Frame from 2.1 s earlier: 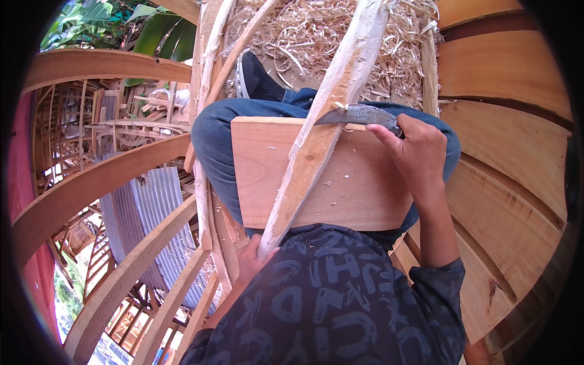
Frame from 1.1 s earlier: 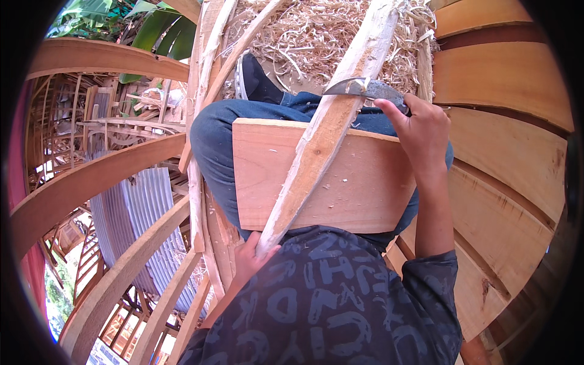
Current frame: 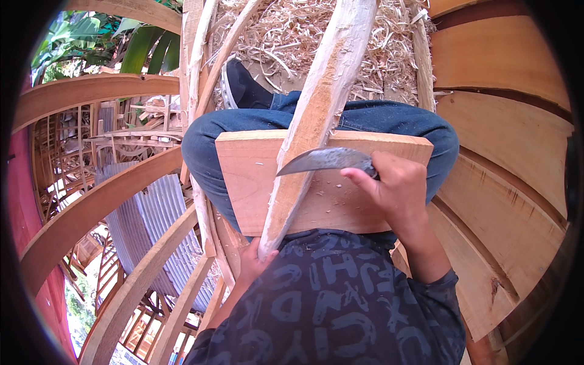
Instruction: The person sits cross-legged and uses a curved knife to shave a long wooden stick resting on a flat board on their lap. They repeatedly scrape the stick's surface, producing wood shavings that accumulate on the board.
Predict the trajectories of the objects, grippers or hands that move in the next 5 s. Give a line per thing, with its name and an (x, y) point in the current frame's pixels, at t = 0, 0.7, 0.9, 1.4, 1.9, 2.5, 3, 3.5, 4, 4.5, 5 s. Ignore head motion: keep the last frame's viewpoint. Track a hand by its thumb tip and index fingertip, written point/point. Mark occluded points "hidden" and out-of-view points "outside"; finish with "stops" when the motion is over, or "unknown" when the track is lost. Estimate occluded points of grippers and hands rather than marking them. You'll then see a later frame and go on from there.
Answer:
long peeled wooden stick: (312, 126) (305, 134) (308, 112) (310, 115) (307, 123) (324, 115) (325, 121) (325, 128) (334, 126) (330, 133) (341, 141)
curved knife: (336, 159) (349, 116) (342, 130) (320, 144) (347, 95) (338, 138) (432, 52) (360, 107) (419, 101) (370, 138) (358, 162)
left hand: (278, 250)/(268, 239) (277, 249)/(270, 238) (278, 248)/(270, 238) (276, 246)/(271, 236) (277, 246)/(270, 237) (281, 249)/(271, 239) (282, 249)/(272, 239) (281, 250)/(271, 240) (282, 252)/(266, 248) (269, 260)/(250, 259) (271, 262)/(252, 252)
right hand: (343, 171)/(383, 176) (353, 131)/(397, 142) (343, 150)/(386, 156) (327, 157)/(371, 157) (348, 135)/(389, 142) (352, 152)/(392, 158) (426, 81)/(442, 101) (374, 119)/(414, 132) (418, 125)/(425, 152) (371, 163)/(383, 166) (358, 180)/(374, 191)

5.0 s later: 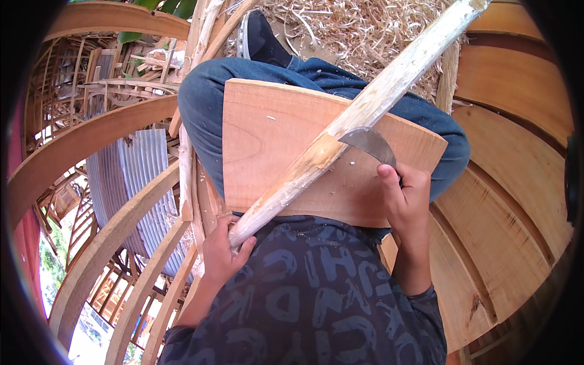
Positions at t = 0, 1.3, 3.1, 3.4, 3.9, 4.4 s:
long peeled wooden stick: (354, 121) (367, 122) (348, 122) (346, 119) (347, 119) (341, 128)
curved knife: (376, 146) (398, 123) (364, 144) (363, 151) (308, 177) (357, 126)
left hand: (254, 238)/(235, 224) (265, 235)/(252, 220) (266, 232)/(256, 218) stops
right hand: (374, 165)/(384, 180) (399, 157)/(396, 176) (378, 174)/(388, 187) (381, 174)/(390, 187) (341, 193)/(356, 200) (372, 158)/(384, 173)

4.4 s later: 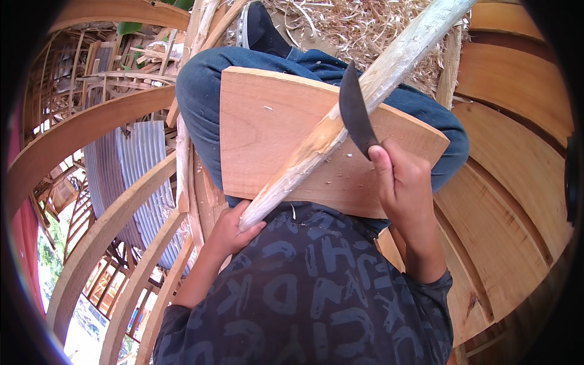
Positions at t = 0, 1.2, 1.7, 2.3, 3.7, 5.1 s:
long peeled wooden stick: (339, 120) (350, 129) (355, 124) (366, 115) (354, 117) (346, 116)
curved knife: (356, 117) (369, 130) (311, 181) (360, 142) (358, 175) (335, 159)
left hand: (263, 225)/(255, 211) (265, 221)/(251, 211) (264, 220)/(249, 211) (265, 220)/(249, 211) (269, 224)/(256, 209) (283, 226)/(271, 210)
right hand: (370, 149)/(382, 165) (376, 163)/(389, 178) (344, 197)/(361, 206) (371, 178)/(389, 192) (368, 197)/(378, 210) (349, 199)/(359, 190)

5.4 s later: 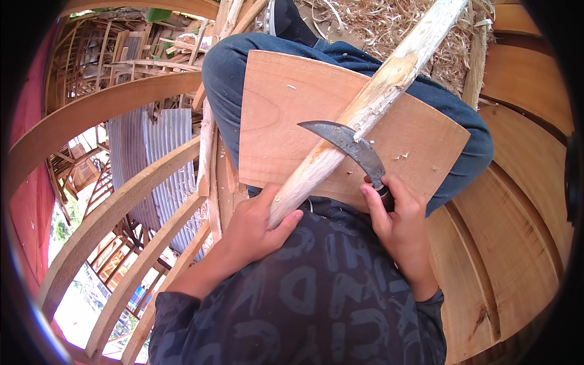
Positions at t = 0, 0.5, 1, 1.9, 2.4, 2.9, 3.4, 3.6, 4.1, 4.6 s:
long peeled wooden stick: (370, 106) (365, 109) (366, 111) (369, 114) (371, 115) (375, 112) (378, 111) (380, 111) (384, 106) (390, 103)
curved knife: (354, 146) (344, 154) (341, 157) (341, 150) (355, 144) (364, 153) (479, 134) (349, 166) (401, 137) (439, 139)
right hand: (363, 192)/(376, 184) (350, 215)/(356, 195) (342, 202)/(356, 192) (339, 202)/(348, 190) (354, 194)/(364, 182) (370, 213)/(369, 200) (425, 190)/(430, 172) (390, 196)/(394, 176) (407, 191)/(408, 181) (402, 190)/(407, 178)

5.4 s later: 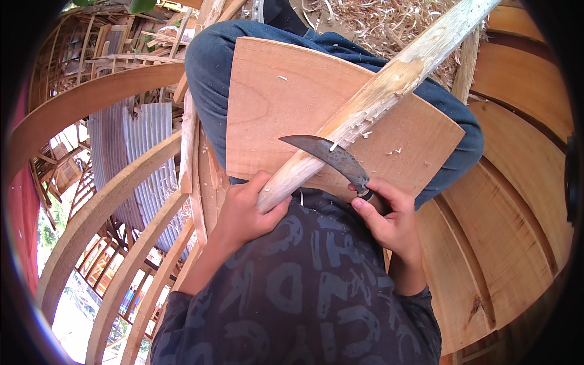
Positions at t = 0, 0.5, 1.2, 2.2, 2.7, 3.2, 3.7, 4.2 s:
long peeled wooden stick: (377, 99) (373, 106) (368, 114) (361, 118) (360, 117) (360, 119) (355, 121) (353, 122)
curved knife: (336, 157) (310, 182) (346, 154) (350, 152) (347, 148) (344, 146) (342, 145) (310, 176)
right hand: (354, 203)/(356, 186) (343, 214)/(342, 199) (356, 208)/(355, 191) (359, 207)/(363, 190) (358, 202)/(360, 185) (353, 208)/(345, 189) (353, 205)/(350, 185) (343, 214)/(340, 194)

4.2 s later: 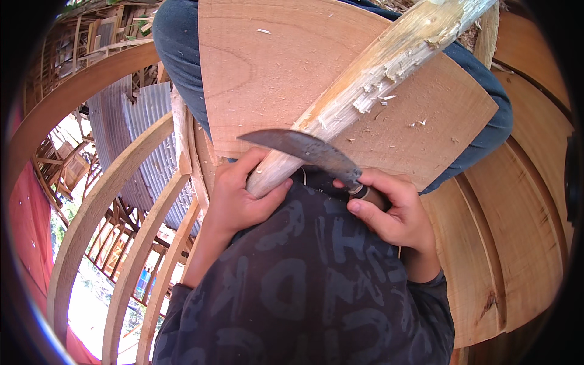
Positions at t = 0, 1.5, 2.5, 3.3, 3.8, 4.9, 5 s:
curved knife: (315, 151) (297, 171) (348, 115) (306, 167) (355, 109) (372, 104) (373, 103)
left hand: (288, 179)/(279, 157) (284, 183)/(277, 161) stops
right hand: (355, 198)/(352, 174) (349, 200)/(344, 179) (363, 174)/(375, 149) (345, 205)/(343, 182) (372, 185)/(376, 157) (373, 186)/(373, 165) (370, 189)/(371, 168)

